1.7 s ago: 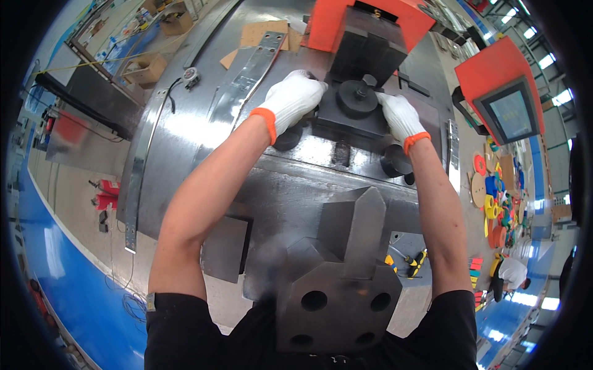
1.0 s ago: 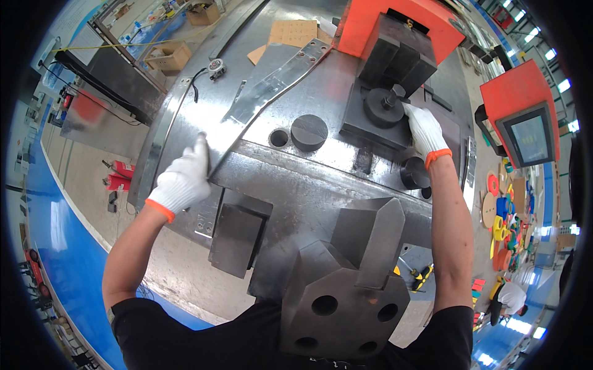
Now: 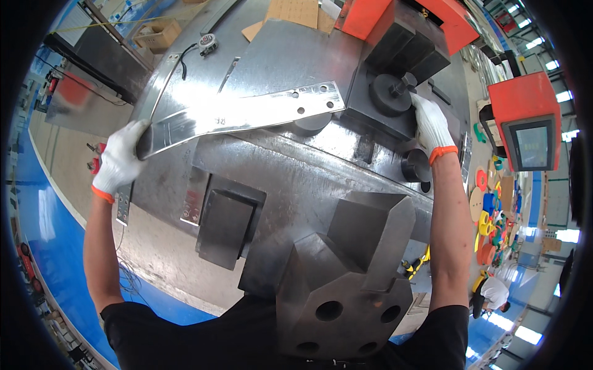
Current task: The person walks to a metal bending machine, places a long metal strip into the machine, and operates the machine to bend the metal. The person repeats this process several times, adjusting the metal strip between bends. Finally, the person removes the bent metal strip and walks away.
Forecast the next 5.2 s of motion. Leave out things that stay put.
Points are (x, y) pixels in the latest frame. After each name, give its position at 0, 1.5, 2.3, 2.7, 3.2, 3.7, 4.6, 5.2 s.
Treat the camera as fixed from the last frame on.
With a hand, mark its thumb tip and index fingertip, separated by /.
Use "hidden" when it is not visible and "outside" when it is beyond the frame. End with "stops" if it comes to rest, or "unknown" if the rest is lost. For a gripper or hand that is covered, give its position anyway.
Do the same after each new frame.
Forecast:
long silver metal strip with holes: (236, 114) (314, 107) (340, 121) (337, 121) (336, 121) (333, 121) (332, 118) (326, 116)
left hand: (142, 149)/(149, 122) (215, 79)/(237, 62) (236, 92)/(261, 70) stops
right hand: (409, 95)/(408, 102) (408, 93)/(411, 113) (409, 173)/(419, 129) (395, 171)/(420, 133) (397, 170)/(419, 136) stops

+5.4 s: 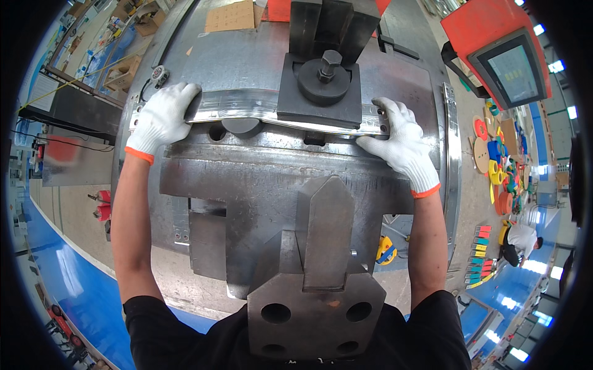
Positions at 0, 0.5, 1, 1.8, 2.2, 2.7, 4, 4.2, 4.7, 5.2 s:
long silver metal strip with holes: (276, 111) (276, 111) (267, 96) (257, 94) (196, 95) (124, 157) hidden (487, 364) outside outside
yellow and blue tape measure: (385, 251) (385, 251) (385, 251) (385, 251) (385, 251) (385, 251) outside outside outside outside
left hand: (184, 115)/(196, 90) (185, 114)/(197, 90) (185, 101)/(196, 83) (164, 82)/(171, 68) (117, 98)/(124, 80) (131, 228)/(124, 221) outside (450, 366)/(463, 362) outside outside
right hand: (361, 142)/(377, 102) (358, 139)/(377, 100) (312, 119)/(351, 69) (320, 119)/(354, 71) (319, 120)/(349, 73) (415, 223)/(430, 204) outside/(397, 364) outside/(416, 368) outside outside

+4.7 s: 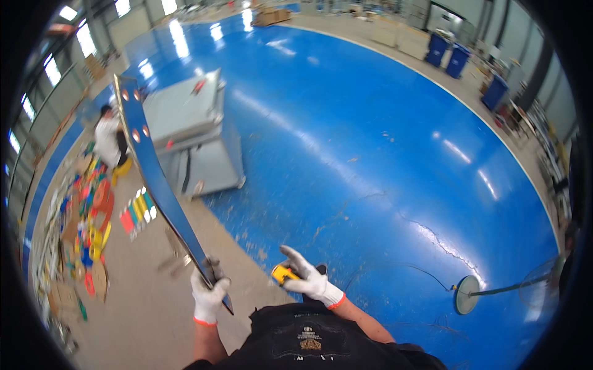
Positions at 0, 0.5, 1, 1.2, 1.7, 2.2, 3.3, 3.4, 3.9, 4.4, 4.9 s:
long silver metal strip with holes: (162, 192) (319, 86) (359, 52) (350, 44) (344, 21) (369, 22) (370, 17) (368, 16) (360, 13) (365, 10) (366, 10)
yellow and blue tape measure: (284, 275) (329, 112) (353, 59) (359, 48) (368, 35) (369, 21) (367, 16) (365, 15) (364, 12) stops
left hand: (226, 280)/(215, 260) (317, 129)/(312, 123) (346, 65)/(343, 62) (348, 55)/(342, 52) (346, 28)/(344, 26) (358, 22)/(357, 20) outside outside outside outside outside
right hand: (283, 285)/(281, 246) (325, 128)/(320, 105) (351, 63)/(344, 61) (357, 48)/(353, 54) (364, 35)/(362, 38) (365, 20)/(363, 23) (368, 16)/(369, 17) (367, 16)/(367, 16) (364, 12)/(364, 13) stops

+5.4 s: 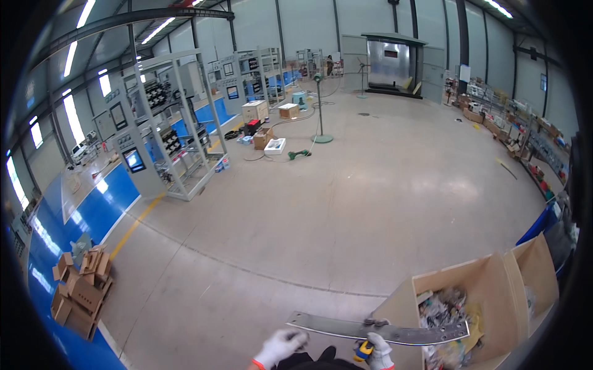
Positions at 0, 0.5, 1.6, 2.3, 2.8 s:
long silver metal strip with holes: (380, 332) (352, 173) (365, 110) (355, 99) (359, 97)
yellow and blue tape measure: (364, 351) (362, 203) (372, 106) (393, 99) (385, 103)
left hand: (306, 336)/(308, 335) (330, 172)/(332, 170) (367, 110)/(366, 111) (358, 99)/(356, 99) (358, 97)/(357, 97)
right hand: (371, 335)/(364, 334) (354, 195)/(354, 196) (367, 105)/(361, 104) (389, 99)/(390, 102) (384, 103)/(383, 104)

